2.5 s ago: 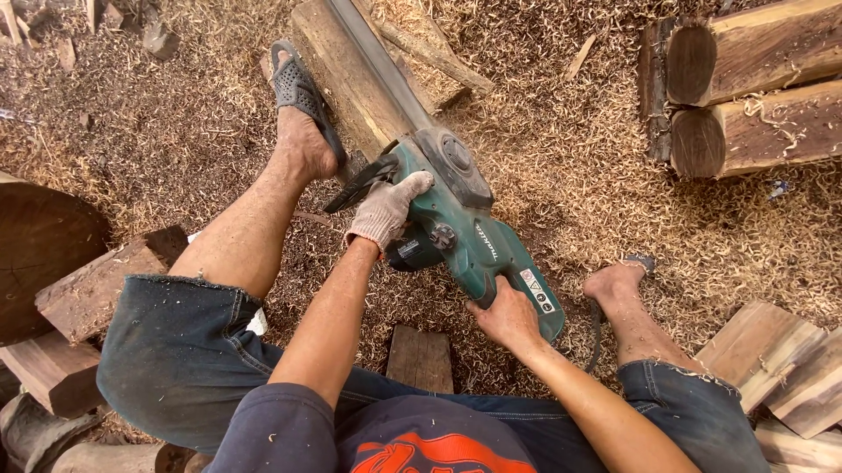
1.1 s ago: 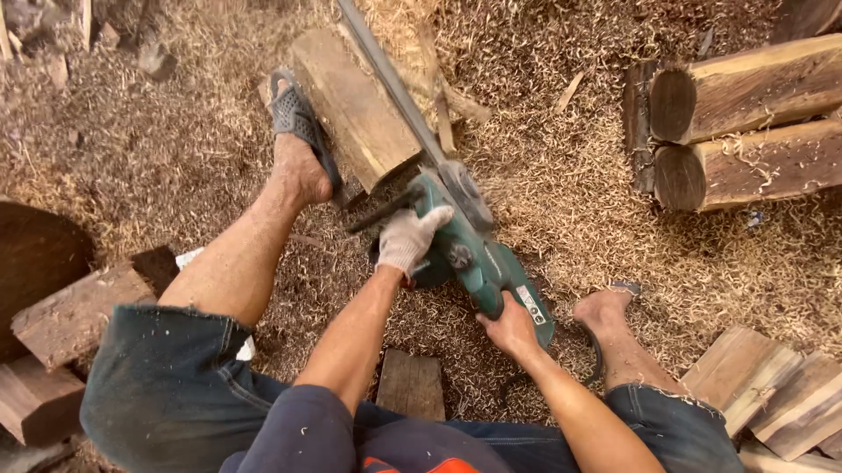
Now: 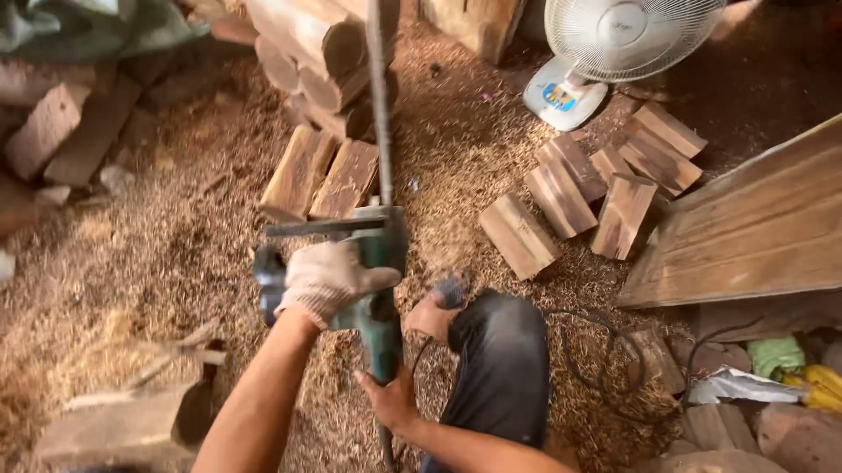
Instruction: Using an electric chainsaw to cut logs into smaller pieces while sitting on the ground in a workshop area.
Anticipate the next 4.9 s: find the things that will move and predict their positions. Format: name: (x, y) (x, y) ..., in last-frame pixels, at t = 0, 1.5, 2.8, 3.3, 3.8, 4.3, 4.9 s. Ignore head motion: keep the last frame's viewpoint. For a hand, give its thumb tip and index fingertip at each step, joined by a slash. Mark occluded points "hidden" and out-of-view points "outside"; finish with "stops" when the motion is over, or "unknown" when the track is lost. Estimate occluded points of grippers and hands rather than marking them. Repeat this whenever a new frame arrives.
green electric chainsaw: (372, 256) (499, 154) (316, 263) (346, 348) (354, 368) stops
short faceted log: (125, 427) (125, 427) (125, 427) (125, 427) (125, 427) (229, 372) (201, 380)
thin bark-covered wood offcuts: (171, 355) (171, 355) (171, 355) (171, 355) (231, 304) outside hidden
left hand: (394, 280)/(355, 276) (510, 151)/(497, 133) (325, 277)/(305, 304) (355, 338)/(346, 360) (270, 339)/(269, 360) (211, 396)/(217, 404) (184, 414)/(196, 441)
right hand: (358, 376)/(367, 381) (466, 224)/(470, 228) (408, 315)/(409, 306) (384, 328)/(388, 321) (267, 314)/(266, 294) outside/(29, 391) (192, 397)/(206, 351)

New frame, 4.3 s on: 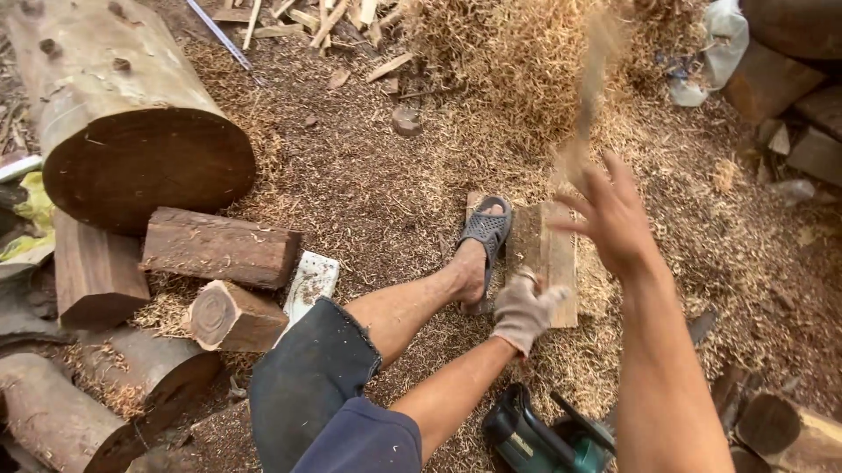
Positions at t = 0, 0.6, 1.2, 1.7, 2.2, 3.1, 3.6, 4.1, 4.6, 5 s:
green electric chainsaw: (572, 444) (572, 444) (572, 444) (572, 444) (618, 435) (568, 352) (550, 338) stops
short faceted log: (542, 260) (533, 230) (527, 233) (533, 218) (589, 223) stops
left hand: (560, 290)/(544, 289) (521, 244)/(479, 242) (537, 262)/(487, 230) (533, 244)/(490, 205) (618, 461)/(620, 422) (606, 367)/(572, 367) (584, 351)/(538, 356) (584, 345)/(533, 350) (578, 344)/(527, 340) (577, 341)/(524, 343)
right hand: (594, 161)/(609, 149) (537, 249)/(568, 239) (537, 249)/(563, 242) (580, 328)/(593, 311) outside/(660, 460) (543, 455)/(561, 438) (528, 431)/(544, 426) stops

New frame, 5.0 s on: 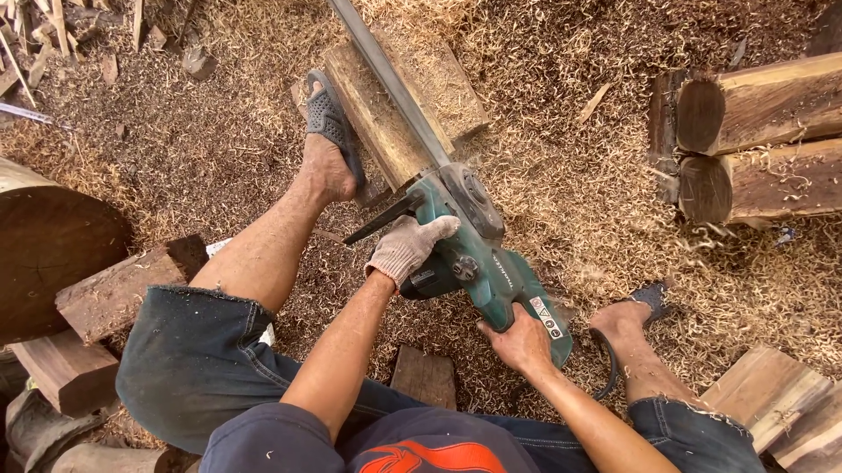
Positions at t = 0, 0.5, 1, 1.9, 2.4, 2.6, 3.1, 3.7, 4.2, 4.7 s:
green electric chainsaw: (458, 230) (457, 229) (458, 225) (458, 219) (460, 217) (461, 216) (461, 213) (467, 219) (472, 224) (475, 224)
left hand: (457, 225)/(424, 251) (453, 218)/(430, 242) (448, 212)/(423, 243) (441, 203)/(426, 233) (441, 197)/(432, 221) (443, 198)/(432, 218) (439, 192)/(425, 219) (455, 204)/(435, 225) (467, 215)/(437, 228) (472, 213)/(447, 240)
right hand: (480, 327)/(503, 309) (474, 328)/(504, 316) (470, 329)/(503, 318) (461, 336)/(498, 318) (462, 337)/(497, 318) (461, 339)/(497, 319) (462, 337)/(497, 321) (485, 322)/(512, 301) (490, 323)/(515, 297) (493, 321)/(517, 297)

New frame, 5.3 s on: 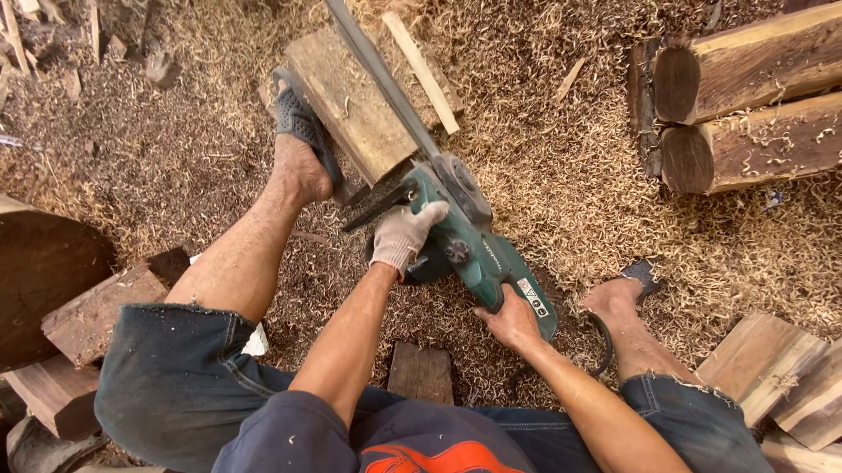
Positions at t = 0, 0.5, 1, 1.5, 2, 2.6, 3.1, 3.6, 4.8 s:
green electric chainsaw: (450, 221) (504, 260) (522, 295) (522, 295) (522, 295) (522, 295) (522, 295) (522, 295) (515, 246)
short faceted log: (353, 102) (353, 102) (353, 102) (322, 95) (320, 107) (306, 121) (317, 154) (365, 193) (358, 90)
pale flat wood strip: (421, 72) (421, 72) (421, 72) (421, 72) (421, 72) (428, 89) (540, 139) hidden hidden
left hand: (446, 207)/(422, 231) (520, 266)/(487, 258) (406, 173)/(400, 181) (388, 138)/(381, 155) (380, 138)/(344, 142) (364, 139)/(310, 142) (368, 155)/(318, 163) (450, 230)/(410, 217) (527, 248)/(485, 263)
right hand: (475, 312)/(497, 293) (485, 375)/(510, 351) (489, 313)/(500, 307) (380, 123)/(413, 94) (382, 124)/(422, 102) (448, 145)/(466, 136) (582, 170)/(572, 164) (272, 329)/(275, 247) (519, 337)/(548, 323)

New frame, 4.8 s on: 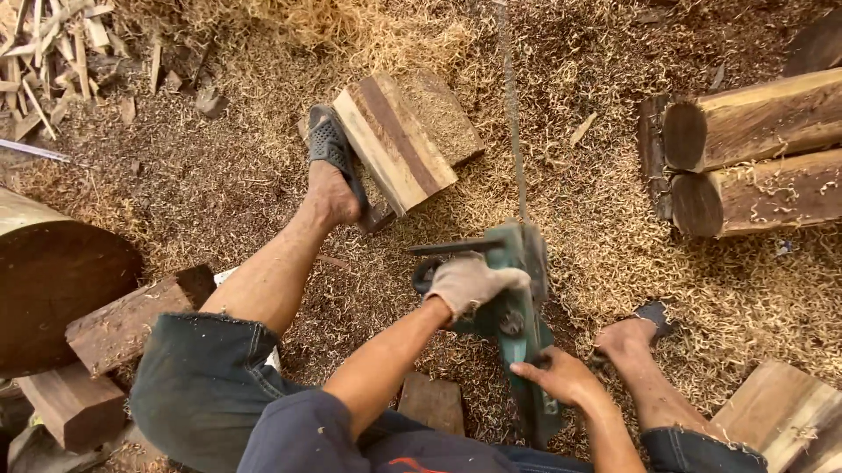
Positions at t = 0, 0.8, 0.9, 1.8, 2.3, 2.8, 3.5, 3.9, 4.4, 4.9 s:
green electric chainsaw: (513, 282) (456, 253) (458, 252) (454, 247) (453, 245) (452, 246) stops
left hand: (522, 284)/(484, 295) (457, 248)/(426, 266) (458, 246)/(420, 261) (450, 243)/(405, 238) (449, 239)/(412, 243) (442, 236)/(412, 245) (422, 244)/(430, 232) (434, 244)/(428, 235) (442, 239)/(422, 260) (444, 241)/(420, 262)
right hand: (512, 369)/(541, 358) (490, 351)/(505, 334) (492, 350)/(506, 331) (488, 348)/(502, 330) (485, 348)/(501, 330) (483, 350)/(499, 334) (470, 352)/(495, 338) (468, 352)/(494, 337) (479, 352)/(498, 331) (481, 351)/(498, 331)

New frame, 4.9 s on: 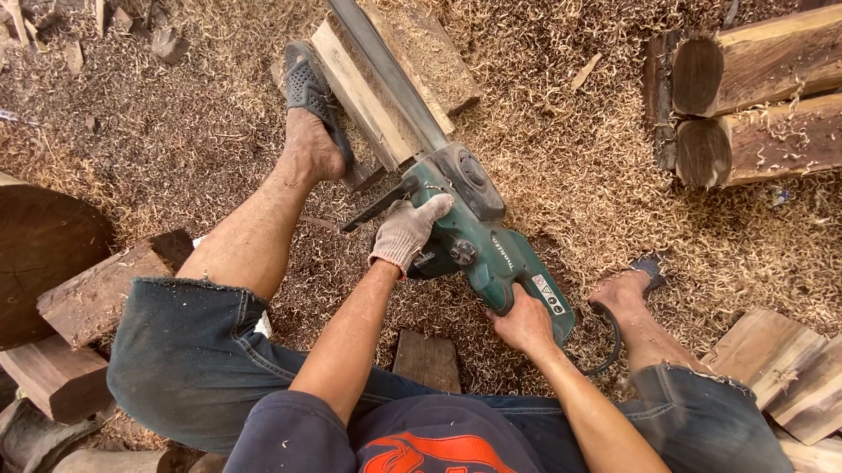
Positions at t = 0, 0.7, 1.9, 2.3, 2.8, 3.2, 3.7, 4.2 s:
left hand: (450, 200)/(426, 224) (444, 198)/(425, 222) (437, 196)/(423, 215) (429, 201)/(430, 196) (434, 187)/(420, 214) (432, 188)/(418, 216) (426, 193)/(428, 189) (446, 185)/(427, 213)
right hand: (490, 314)/(507, 294) (485, 318)/(505, 298) (470, 319)/(502, 302) (467, 323)/(500, 307) (464, 325)/(498, 308) (461, 329)/(494, 313) (459, 332)/(493, 315) (471, 325)/(506, 308)

